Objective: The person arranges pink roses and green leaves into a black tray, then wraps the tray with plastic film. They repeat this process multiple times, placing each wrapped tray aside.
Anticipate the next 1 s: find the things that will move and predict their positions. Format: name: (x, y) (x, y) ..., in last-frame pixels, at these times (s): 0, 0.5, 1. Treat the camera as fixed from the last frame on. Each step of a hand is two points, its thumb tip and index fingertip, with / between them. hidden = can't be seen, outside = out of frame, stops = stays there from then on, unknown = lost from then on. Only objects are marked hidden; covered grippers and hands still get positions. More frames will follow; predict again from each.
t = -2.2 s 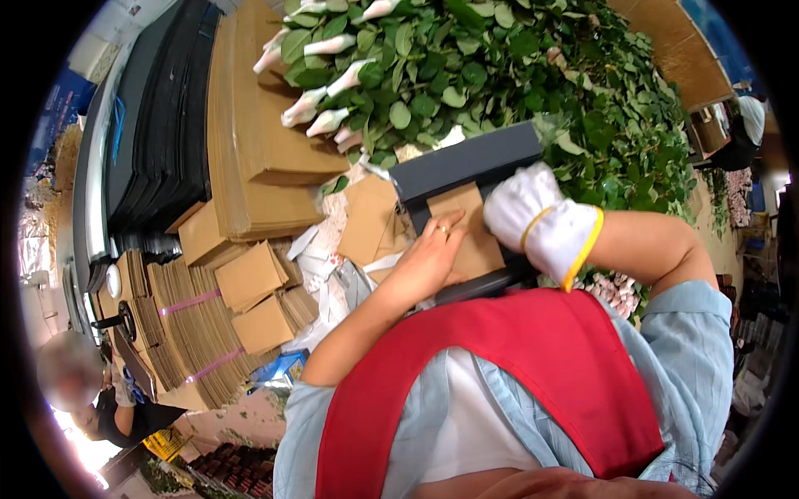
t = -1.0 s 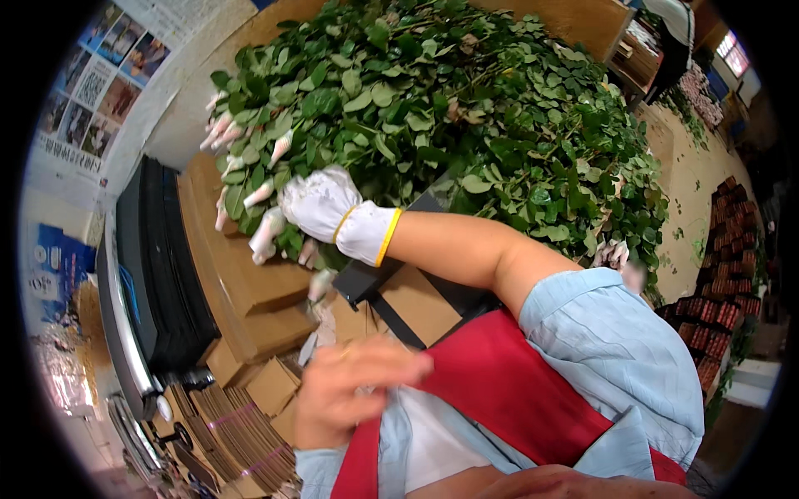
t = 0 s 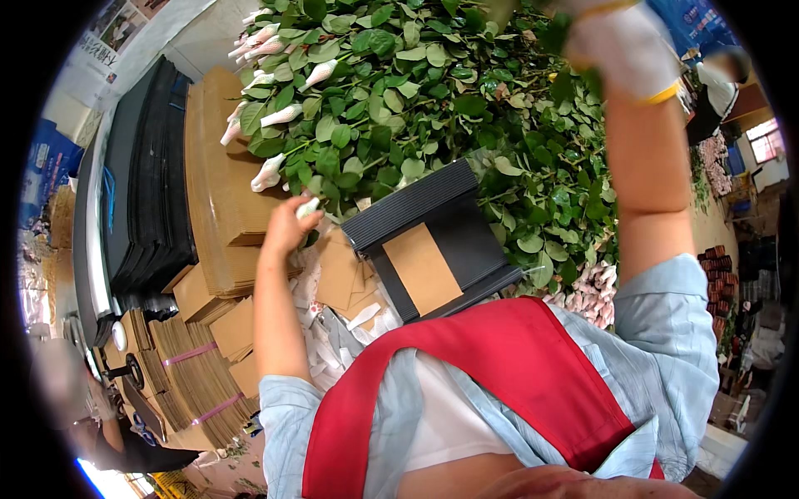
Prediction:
bunch of pink roses: (549, 31) (418, 54) (512, 34)
left hand: (314, 218)/(306, 205) (268, 136)/(252, 112) (264, 158)/(258, 143)
right hand: outside (321, 30)/outside outside

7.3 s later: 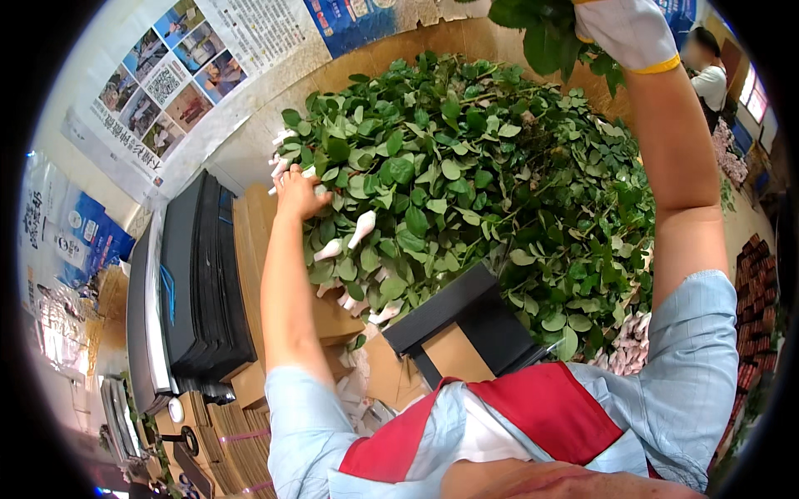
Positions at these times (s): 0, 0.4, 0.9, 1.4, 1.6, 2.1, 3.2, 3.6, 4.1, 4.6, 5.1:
bunch of pink roses: (543, 27) (510, 57) (401, 71) (346, 124) (347, 162) (527, 58) (404, 367) (374, 354) (355, 346) (356, 342) (324, 327)
white mesh bud sleeve: hidden hidden hidden hidden hidden hidden (409, 392) (388, 368) (378, 422) hidden hidden
left hand: (330, 198)/(320, 182) (324, 227)/(331, 214) (288, 164)/(274, 149) (301, 150)/(301, 142) (329, 167)/(321, 158) (374, 226)/(354, 186) (364, 457)/(346, 450) (372, 464)/(355, 460) (385, 449)/(370, 451) (351, 459)/(338, 448) (331, 381)/(348, 366)

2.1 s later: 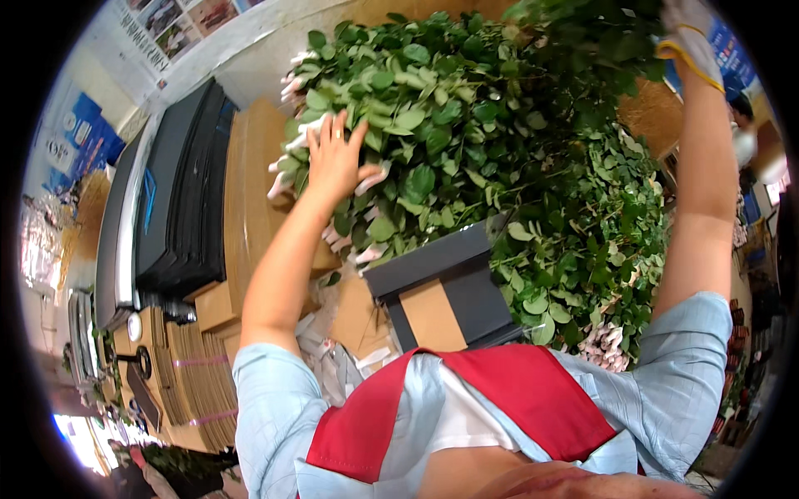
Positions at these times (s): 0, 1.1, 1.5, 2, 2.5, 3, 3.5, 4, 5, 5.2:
bunch of pink roses: (593, 37) (383, 315) (349, 296) (330, 285) (331, 281) (303, 257) (328, 153) hidden (455, 301) (451, 306)
white mesh bud sleeve: hidden (381, 344) (361, 315) (340, 372) hidden hidden hidden hidden hidden hidden
left hand: (371, 164)/(360, 118) (324, 410)/(306, 400) (328, 418)/(312, 411) (343, 403)/(327, 402) (307, 409)/(296, 397) (300, 319)/(320, 305) (359, 213)/(364, 209) (438, 335)/(441, 325) (436, 338)/(443, 324) (438, 353)/(445, 336)
right hand: (522, 8)/outside (377, 329)/(343, 312) (355, 310)/(317, 286) (336, 300)/(304, 281) (330, 288)/(303, 272) (309, 260)/(288, 237) (323, 238)/(282, 204) (685, 151)/(686, 81) (468, 330)/(471, 320) (465, 322)/(460, 309)

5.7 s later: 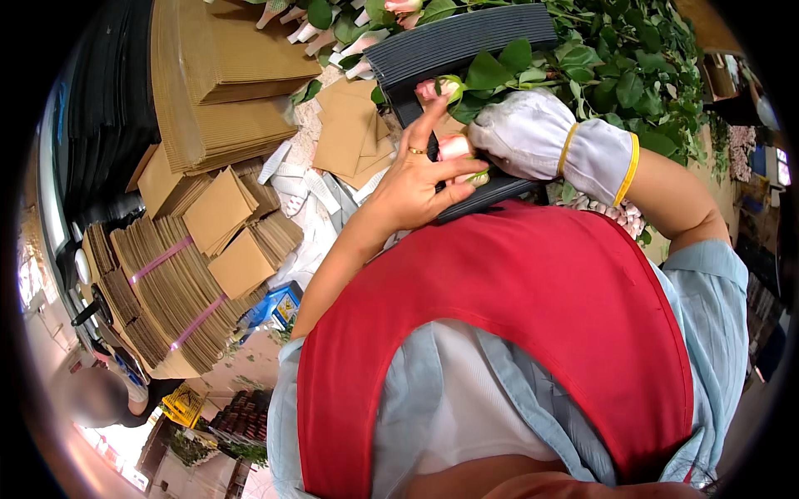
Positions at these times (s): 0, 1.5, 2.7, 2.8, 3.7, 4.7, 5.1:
bunch of pink roses: (487, 119) (501, 124) (494, 116) (500, 124) (492, 118) (472, 126) (468, 128)
single pink rose: (404, 5) (404, 5) (404, 5) (404, 5) (426, 98) (435, 91) (433, 90)
left hand: (471, 185)/(481, 162) (457, 159)/(455, 116) (450, 147)/(448, 117) (451, 139)/(451, 119) (453, 126)/(440, 110) (458, 133)/(449, 100) (406, 133)/(398, 98)
right hand: (503, 149)/(500, 140) (593, 110)/(580, 85) (594, 64)/(587, 44) (592, 92)/(585, 76) (568, 80)/(551, 42) (498, 127)/(498, 113) (479, 122)/(489, 117)

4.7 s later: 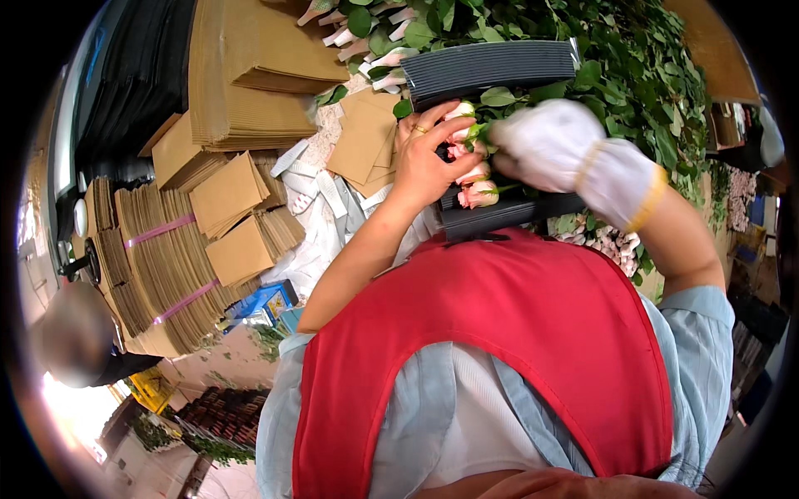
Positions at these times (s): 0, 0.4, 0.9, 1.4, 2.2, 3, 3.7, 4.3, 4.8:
black corrugated wrapper with plastic film: (499, 131) (499, 131) (499, 131) (499, 131) (499, 131) (487, 156) (490, 130) (504, 139) (494, 134)
bunch of pink roses: (489, 152) (485, 153) (476, 186) (479, 163) (473, 143) hidden hidden hidden hidden
small brown cardboard sheet: (367, 131) (367, 131) (367, 131) (367, 131) (519, 146) (489, 182) hidden hidden hidden
left hand: (475, 157)/(471, 125) (427, 148)/(425, 114) (480, 179)/(464, 147) (482, 170)/(459, 140) (477, 172)/(462, 133) (462, 198)/(464, 152) (418, 161)/(471, 140) (489, 169)/(497, 133) (370, 186)/(351, 179)
right hand: (514, 156)/(515, 143) (497, 149)/(506, 145) (443, 171)/(420, 139) (340, 130)/(328, 120) (542, 149)/(547, 154) (513, 134)/(512, 129) (483, 170)/(485, 147) (654, 132)/(649, 100) (469, 148)/(460, 118)

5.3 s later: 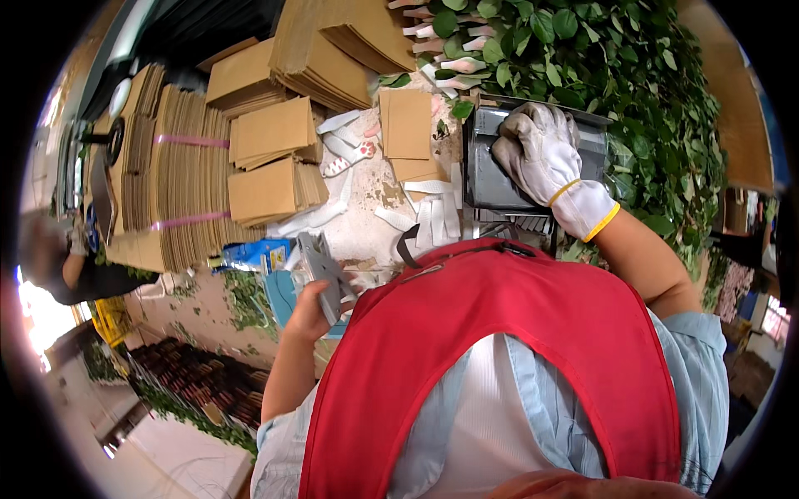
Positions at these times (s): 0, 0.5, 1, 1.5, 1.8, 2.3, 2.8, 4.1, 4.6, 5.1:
gray stapler: (322, 274) (460, 175) (426, 218) (457, 211) (428, 133) (406, 113) (520, 126) (475, 239) hidden hidden
left hand: (328, 281)/(340, 260) (442, 203)/(449, 157) (400, 238)/(402, 204) (423, 227)/(433, 205) (401, 135)/(416, 116) (381, 128)/(376, 97) (555, 156)/(542, 130) (367, 236)/(344, 218) (342, 257)/(324, 246) (290, 245)/(302, 243)
right hand: (507, 144)/(511, 130) (515, 143)/(505, 124) (529, 124)/(510, 114) (527, 124)/(511, 112) (523, 133)/(507, 122) (522, 139)/(507, 119) (567, 162)/(578, 93) (489, 267)/(505, 252) (336, 249)/(338, 241) (397, 269)/(405, 266)

